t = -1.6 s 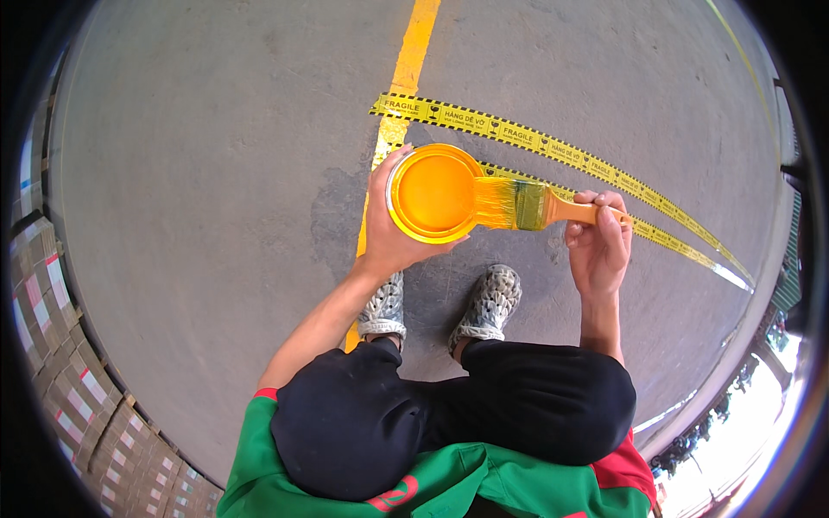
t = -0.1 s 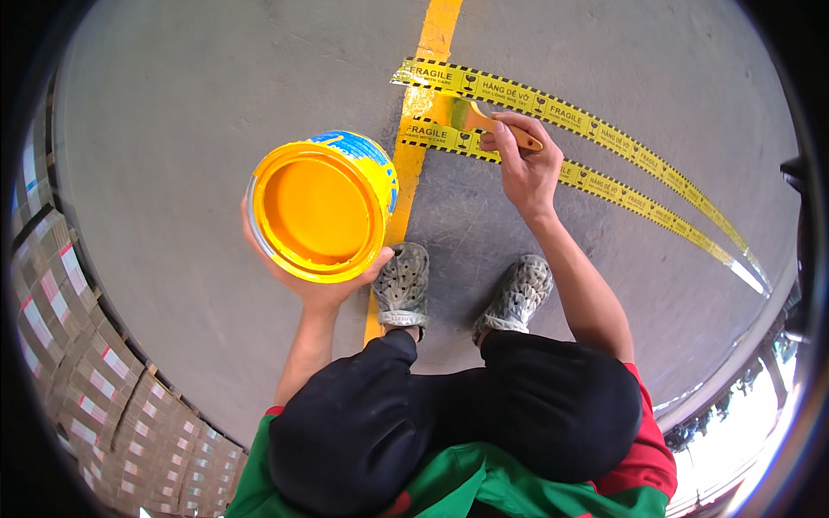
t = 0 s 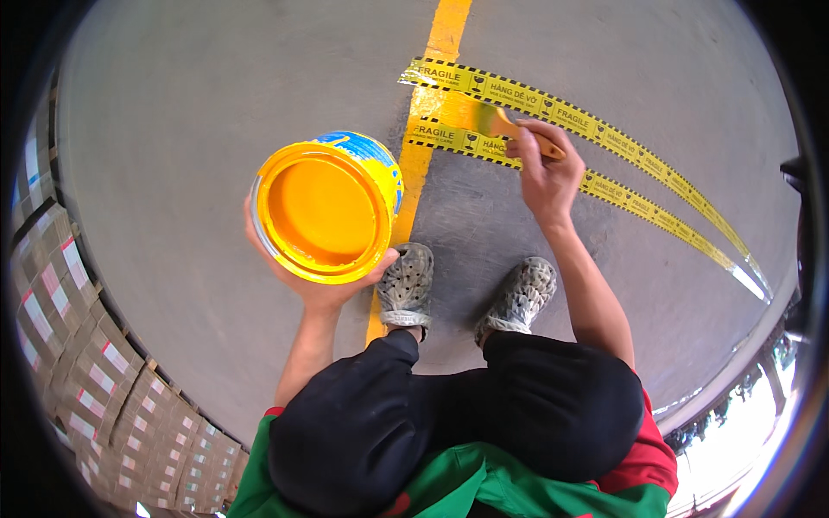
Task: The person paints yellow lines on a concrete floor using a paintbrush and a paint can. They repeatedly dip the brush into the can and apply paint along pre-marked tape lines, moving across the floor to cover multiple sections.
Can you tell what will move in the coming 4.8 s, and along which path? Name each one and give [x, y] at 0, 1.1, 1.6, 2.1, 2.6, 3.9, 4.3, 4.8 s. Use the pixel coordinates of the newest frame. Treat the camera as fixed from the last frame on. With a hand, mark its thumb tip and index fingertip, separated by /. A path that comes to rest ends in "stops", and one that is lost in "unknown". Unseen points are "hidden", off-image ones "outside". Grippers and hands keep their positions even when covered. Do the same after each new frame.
wooden-handled paintbrush: [506, 127] [514, 125] [518, 135] [533, 132] [547, 139] [529, 130] [518, 136] [513, 137]
right hand: [523, 128]/[521, 121] [535, 136]/[530, 128] [545, 147]/[542, 138] [520, 146]/[524, 139] [545, 137]/[546, 130] [538, 157]/[531, 145] [529, 170]/[523, 157] [515, 182]/[508, 157]

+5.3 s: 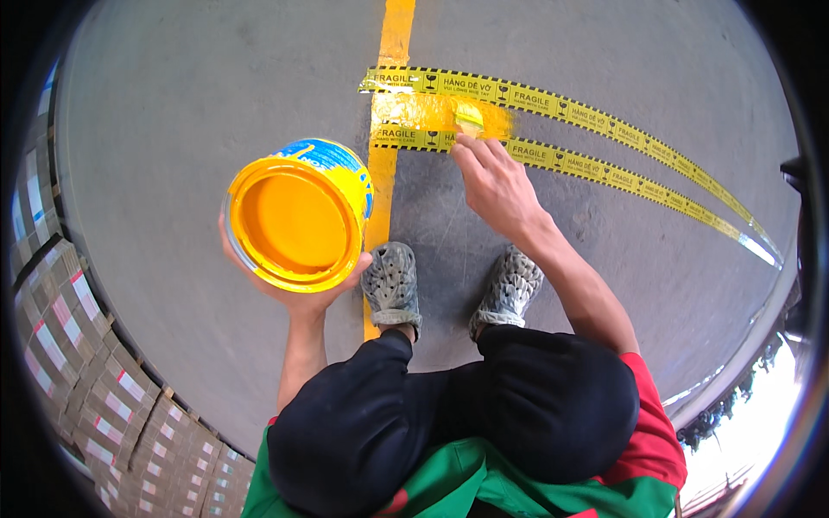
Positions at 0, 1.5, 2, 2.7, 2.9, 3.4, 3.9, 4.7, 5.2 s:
open yellow paint can: [299, 216] [295, 215] [297, 220] [314, 209] [322, 212] [437, 186] [493, 186] [479, 169] [349, 172]
wooden-handled paintbrush: [470, 127] [555, 140] [412, 116] [472, 126] [519, 130] [621, 205] [561, 204] [627, 169] [474, 131]
left hand: [368, 258]/[224, 209] [362, 257]/[221, 210] [363, 259]/[220, 208] [376, 251]/[236, 197] [384, 253]/[250, 192] [466, 233]/[393, 142] [500, 224]/[470, 136] [492, 211]/[453, 123] [398, 210]/[289, 143]
right hand: [473, 173]/[461, 149] [563, 155]/[566, 144] [417, 125]/[418, 116] [482, 137]/[484, 129] [539, 135]/[537, 128] [676, 242]/[679, 222] [602, 218]/[603, 204] [644, 177]/[644, 173] [491, 137]/[491, 131]

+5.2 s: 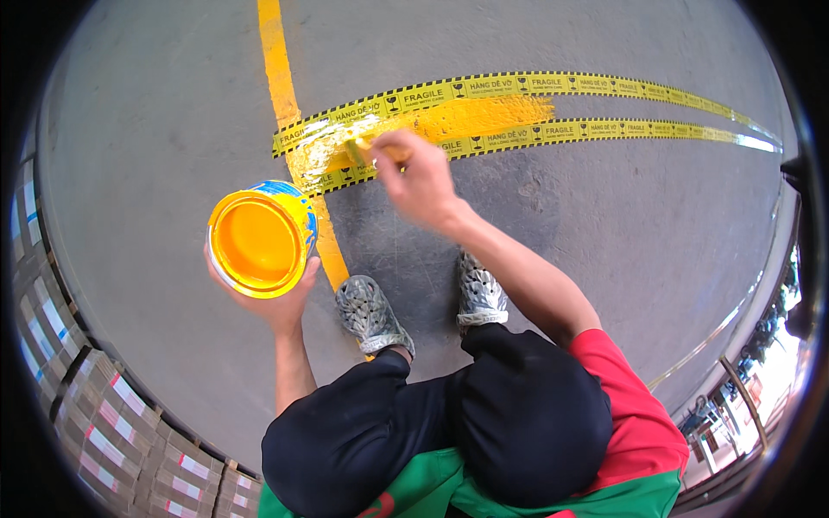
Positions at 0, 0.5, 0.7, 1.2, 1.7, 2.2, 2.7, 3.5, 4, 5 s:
open yellow paint can: [263, 240] [258, 247] [245, 259] [253, 255] [236, 270] [233, 300] [244, 286] [288, 133] [238, 126] [438, 31]
wooden-handled paintbrush: [370, 154] [473, 119] [342, 164] [488, 120] [497, 117] [335, 147] [605, 112] [536, 114] [490, 120] [682, 122]
left hand: [317, 255]/[211, 235] [312, 265]/[207, 244] [298, 273]/[195, 259] [307, 273]/[201, 257] [292, 284]/[187, 274] [288, 307]/[187, 308] [297, 301]/[189, 296] [356, 172]/[211, 114] [304, 162]/[179, 117] [476, 83]/outside
right hand: [389, 153]/[388, 147] [466, 142]/[463, 134] [357, 168]/[355, 160] [482, 137]/[477, 127] [497, 117]/[497, 113] [343, 143]/[344, 134] [592, 112]/[593, 105] [521, 126]/[521, 118] [509, 116]/[504, 111] [685, 122]/[684, 118]

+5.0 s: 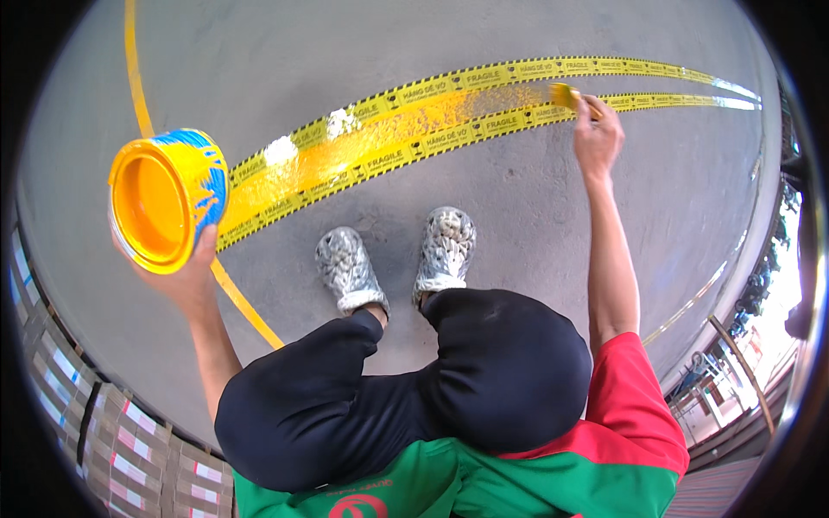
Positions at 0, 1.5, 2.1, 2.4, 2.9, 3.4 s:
open yellow paint can: [168, 201] [365, 164] [343, 147] [312, 159] [248, 180] [245, 184]
wooden-handled paintbrush: [575, 101] [423, 150] [496, 121] [509, 112] [367, 152] [454, 110]
left hand: [207, 217]/[123, 200] [391, 191]/[320, 129] [380, 179]/[303, 119] [353, 189]/[269, 140] [298, 197]/[196, 171] [298, 206]/[189, 176]
right hand: [577, 100]/[579, 95] [466, 143]/[467, 131] [536, 117]/[521, 112] [529, 116]/[528, 112] [383, 152]/[384, 144] [449, 130]/[447, 118]

